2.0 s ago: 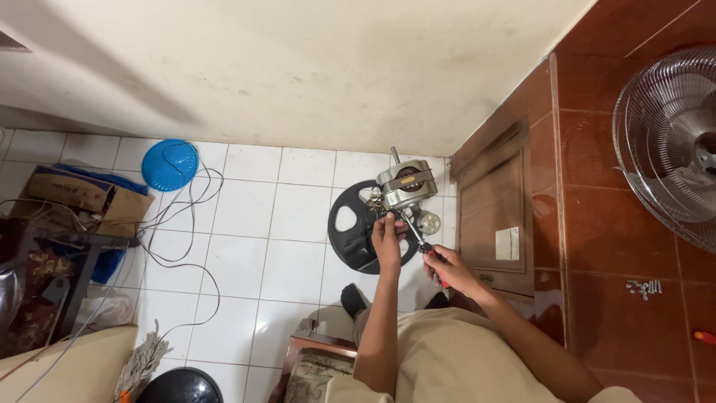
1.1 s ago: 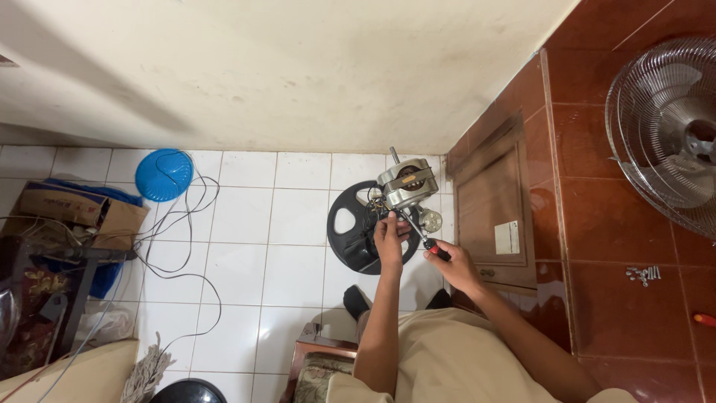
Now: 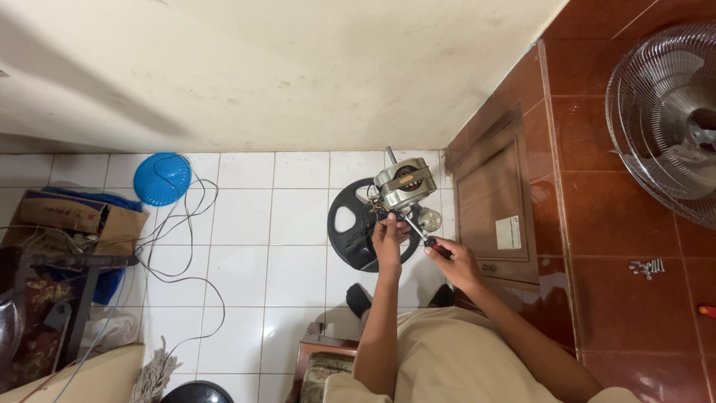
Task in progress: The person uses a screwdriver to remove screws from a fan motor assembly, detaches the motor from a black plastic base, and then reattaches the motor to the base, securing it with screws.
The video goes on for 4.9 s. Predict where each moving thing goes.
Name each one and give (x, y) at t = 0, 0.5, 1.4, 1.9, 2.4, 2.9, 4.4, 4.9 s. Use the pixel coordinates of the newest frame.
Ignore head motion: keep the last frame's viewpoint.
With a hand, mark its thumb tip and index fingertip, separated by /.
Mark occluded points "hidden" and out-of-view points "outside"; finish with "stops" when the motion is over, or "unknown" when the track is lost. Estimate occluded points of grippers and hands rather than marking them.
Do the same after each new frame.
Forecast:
red and black screwdriver: (430, 241) (427, 252) (422, 250) (421, 252) (422, 254) (428, 256) (426, 243) (432, 248)
right hand: (428, 252)/(430, 240) (430, 245)/(420, 252) (417, 244)/(420, 244) (419, 237)/(412, 247) (420, 237)/(414, 249) (424, 236)/(418, 248) (416, 246)/(423, 233) (441, 243)/(428, 262)

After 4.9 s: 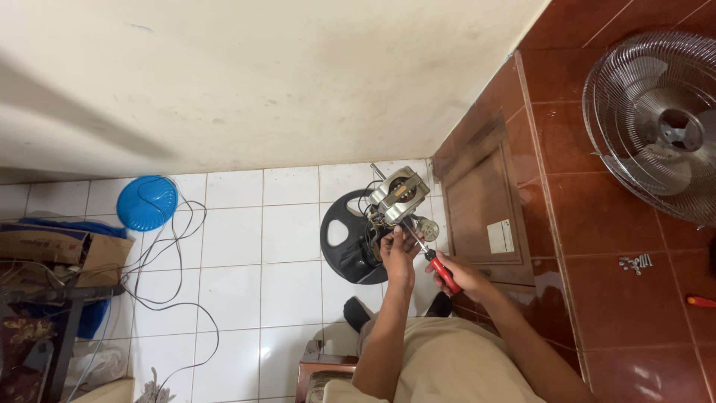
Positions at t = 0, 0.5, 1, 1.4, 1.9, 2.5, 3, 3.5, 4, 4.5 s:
red and black screwdriver: (432, 257) (432, 255) (431, 258) (433, 259) (434, 258) (438, 263) (438, 261) (443, 268) (453, 268) (464, 270)
left hand: (396, 228)/(399, 234) (395, 230)/(398, 235) (397, 232)/(400, 237) (399, 234)/(401, 239) (399, 235)/(403, 239) (400, 235)/(402, 239) (404, 234)/(406, 238) (404, 236)/(410, 238) (397, 238)/(404, 241) (404, 244)/(395, 238)
right hand: (441, 252)/(429, 272) (429, 263)/(438, 267) (429, 263)/(436, 266) (428, 263)/(435, 260) (429, 267)/(435, 260) (436, 247)/(437, 261) (436, 245)/(432, 257) (441, 252)/(432, 263) (449, 253)/(441, 263) (466, 256)/(454, 264)

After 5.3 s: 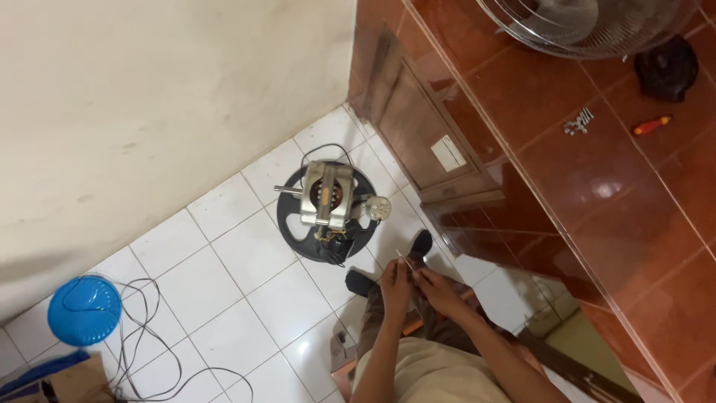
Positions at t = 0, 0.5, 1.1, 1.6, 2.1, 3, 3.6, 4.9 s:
red and black screwdriver: (412, 266) (419, 268) (426, 279) (433, 285) (433, 284) (432, 291) (434, 293) (402, 261)
left hand: (401, 259)/(411, 264) (409, 254)/(416, 257) (417, 267)/(424, 268) (429, 268)/(433, 270) (401, 259)/(397, 254) (356, 221)/(354, 214) (360, 226)/(351, 218) (366, 249)/(367, 244)
right hand: (416, 275)/(412, 283) (417, 277)/(413, 264) (425, 290)/(421, 279) (434, 303)/(433, 286) (429, 296)/(425, 281) (429, 303)/(425, 287) (429, 302)/(427, 287) (391, 262)/(390, 264)

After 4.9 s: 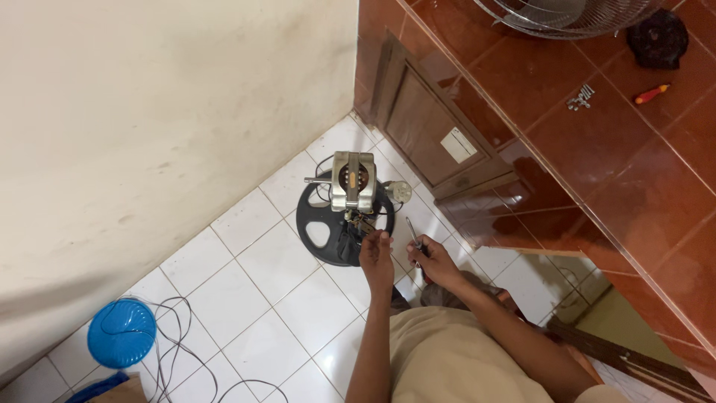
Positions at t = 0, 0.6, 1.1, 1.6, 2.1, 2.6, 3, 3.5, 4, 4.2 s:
red and black screwdriver: (420, 246) (411, 246) (411, 241) (404, 266) (350, 258) (335, 203) (337, 195) (336, 200) (345, 217) (334, 227)
left hand: (384, 235)/(384, 232) (403, 234)/(410, 230) (415, 233)/(413, 227) (413, 252)/(415, 252) (359, 237)/(349, 239) (352, 190)/(339, 192) (348, 184)/(347, 193) (353, 183)/(349, 195) (359, 203)/(354, 208) (341, 211)/(334, 210)
right hand: (409, 248)/(409, 251) (406, 254)/(400, 236) (418, 248)/(414, 238) (413, 235)/(408, 234) (370, 222)/(378, 156) (366, 216)/(371, 155) (365, 214)/(376, 158) (374, 210)/(364, 148) (388, 179)/(367, 157) (388, 169)/(377, 154)

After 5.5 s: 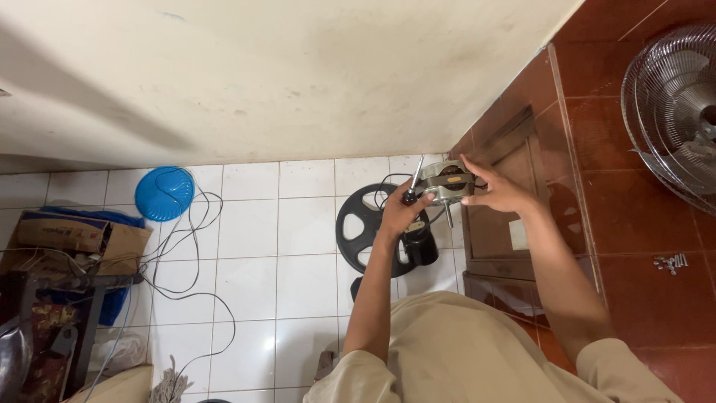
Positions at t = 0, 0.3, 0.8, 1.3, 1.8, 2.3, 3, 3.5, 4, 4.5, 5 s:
red and black screwdriver: (411, 194) (411, 198) (408, 198) (402, 189) (399, 202) (411, 201) (413, 207) (416, 207) (404, 222) (403, 227) (398, 227)
metal fan motor assembly: (446, 182) (447, 180) (446, 182) (446, 188) (448, 189) (448, 188) (437, 177) (430, 175) (436, 179) (448, 183) (455, 187)
left hand: (432, 196)/(419, 180) (431, 198)/(422, 185) (428, 198)/(411, 176) (424, 186)/(415, 180) (412, 207)/(410, 195) (420, 211)/(411, 200) (426, 211)/(412, 212) (431, 206)/(418, 212) (416, 220)/(411, 220) (403, 225)/(408, 220) (403, 230)/(402, 225)
right hand: (465, 203)/(464, 157) (465, 199)/(466, 159) (465, 199)/(468, 161) (446, 208)/(477, 168) (440, 204)/(473, 169) (442, 206)/(470, 168) (449, 200)/(463, 157) (453, 191)/(445, 152) (452, 193)/(460, 155) (476, 200)/(495, 191) (427, 217)/(440, 213)

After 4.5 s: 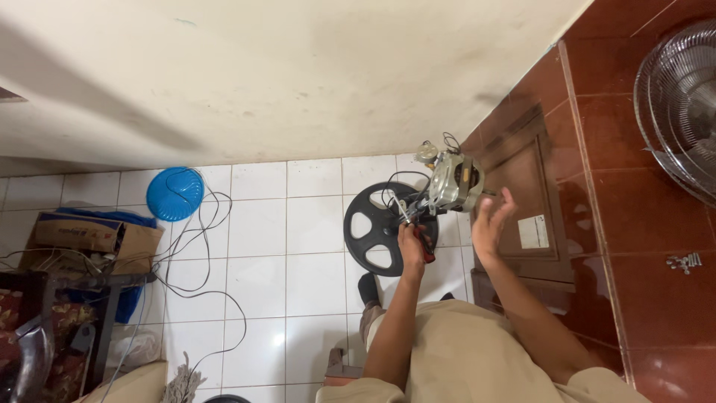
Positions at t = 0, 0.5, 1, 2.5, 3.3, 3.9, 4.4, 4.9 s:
red and black screwdriver: (412, 227) (407, 227) (407, 236) (391, 214) (398, 211) (399, 211) (398, 222) (394, 219)
left hand: (411, 226)/(416, 220) (411, 230)/(410, 225) (410, 239)/(408, 232) (394, 222)/(399, 209) (403, 221)/(398, 211) (401, 212)/(400, 215) (399, 233)/(398, 214) (401, 228)/(398, 216)
right hand: (485, 200)/(504, 190) (436, 217)/(449, 213) (438, 211)/(444, 207) (434, 212)/(442, 215) (433, 211)/(442, 218) (437, 209)/(445, 212) (434, 212)/(439, 219) (435, 214)/(441, 220)

